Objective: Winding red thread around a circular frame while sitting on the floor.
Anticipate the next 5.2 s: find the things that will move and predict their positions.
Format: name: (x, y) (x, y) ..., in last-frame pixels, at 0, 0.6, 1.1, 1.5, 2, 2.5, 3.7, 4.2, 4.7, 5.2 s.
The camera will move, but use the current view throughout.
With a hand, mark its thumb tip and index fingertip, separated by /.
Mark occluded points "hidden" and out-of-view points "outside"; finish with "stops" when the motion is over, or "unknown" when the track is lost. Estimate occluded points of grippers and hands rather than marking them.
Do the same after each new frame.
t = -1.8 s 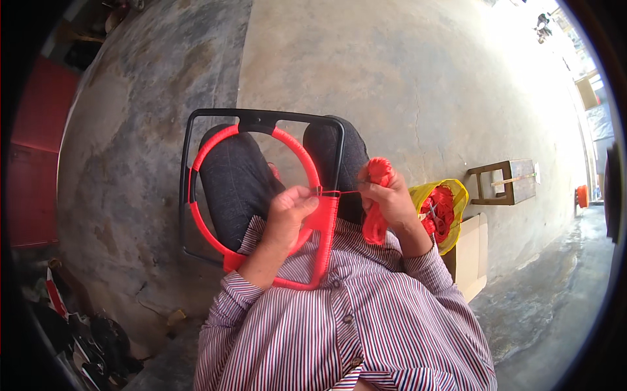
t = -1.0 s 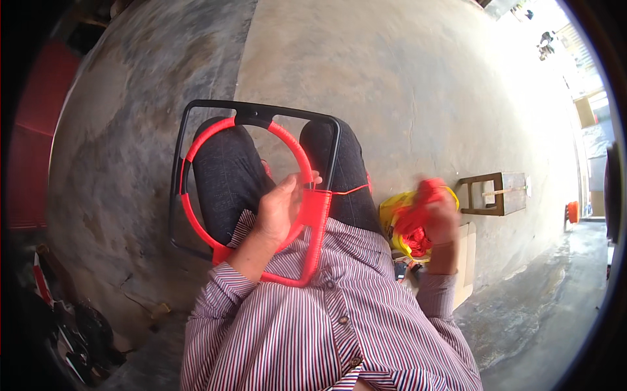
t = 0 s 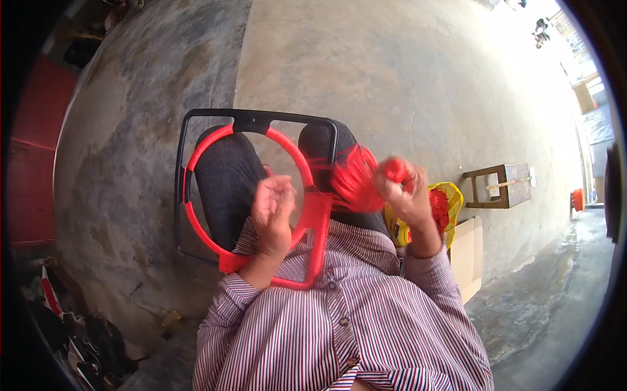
bundle of red thread: (370, 180) (401, 197) (383, 212) (388, 195) (312, 164) (343, 183) (455, 187) (363, 226) (309, 191) (378, 201)
left hand: (289, 192)/(286, 178) (297, 191)/(310, 172) (303, 192)/(321, 186) (300, 189)/(316, 184) (294, 195)/(292, 173) (304, 198)/(312, 184) (303, 191)/(311, 184) (289, 179)/(312, 175) (290, 190)/(287, 176) (289, 189)/(287, 177)
right hand: (380, 178)/(377, 173) (395, 185)/(390, 177) (369, 203)/(377, 210) (375, 183)/(381, 175) (334, 173)/(347, 151) (360, 195)/(361, 177) (464, 165)/(465, 162) (365, 226)/(353, 203) (324, 191)/(334, 146) (391, 182)/(392, 181)

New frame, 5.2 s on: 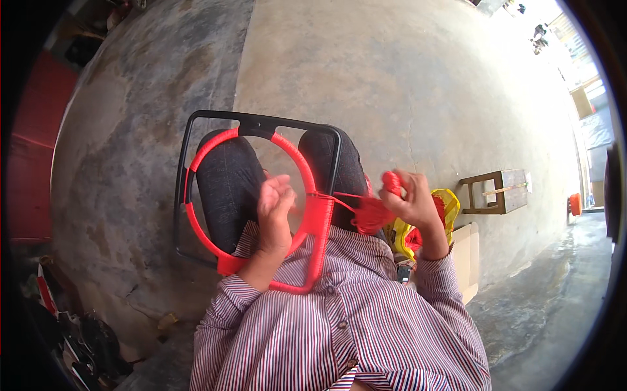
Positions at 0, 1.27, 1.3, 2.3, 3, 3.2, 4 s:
black plastic frame with red-wrapped ring: (255, 196) (255, 184) (255, 184) (253, 184) (247, 187) (250, 188) (249, 194)
bundle of red thread: (378, 205) (362, 215) (362, 215) (378, 182) (357, 177) (362, 177) (419, 189)
left hand: (291, 193)/(289, 181) (256, 182)/(294, 182) (255, 182)/(294, 182) (258, 180)/(294, 180) (258, 181)/(295, 181) (266, 182)/(304, 182) (283, 191)/(310, 182)
right hand: (391, 187)/(392, 187) (379, 197)/(378, 198) (373, 198)/(372, 198) (389, 193)/(387, 188) (365, 162)/(362, 166) (359, 174)/(365, 170) (413, 177)/(411, 170)

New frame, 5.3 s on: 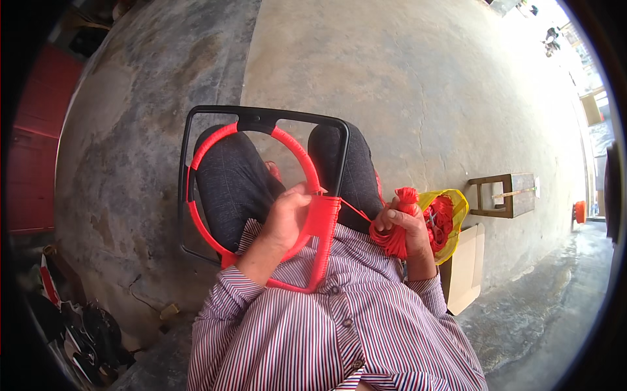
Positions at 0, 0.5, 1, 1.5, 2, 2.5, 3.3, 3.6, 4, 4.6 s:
bundle of red thread: (400, 223) (400, 221) (369, 158) (303, 163) (371, 174) (397, 200) (514, 193) (381, 235) (339, 210) (342, 203)
left hand: (304, 197)/(323, 188) (307, 192)/(320, 187) (298, 181)/(313, 174) (303, 196)/(305, 172) (305, 194)/(312, 176) (313, 200)/(316, 184) (305, 185)/(323, 184) (298, 179)/(322, 175) (296, 183)/(302, 178) (288, 188)/(287, 177)
right hand: (393, 211)/(393, 217) (392, 207)/(396, 210) (370, 169)/(367, 152) (353, 178)/(359, 158) (403, 187)/(398, 175) (392, 182)/(394, 170) (515, 174)/(510, 170) (392, 232)/(381, 203) (353, 186)/(363, 142) (363, 203)/(370, 198)

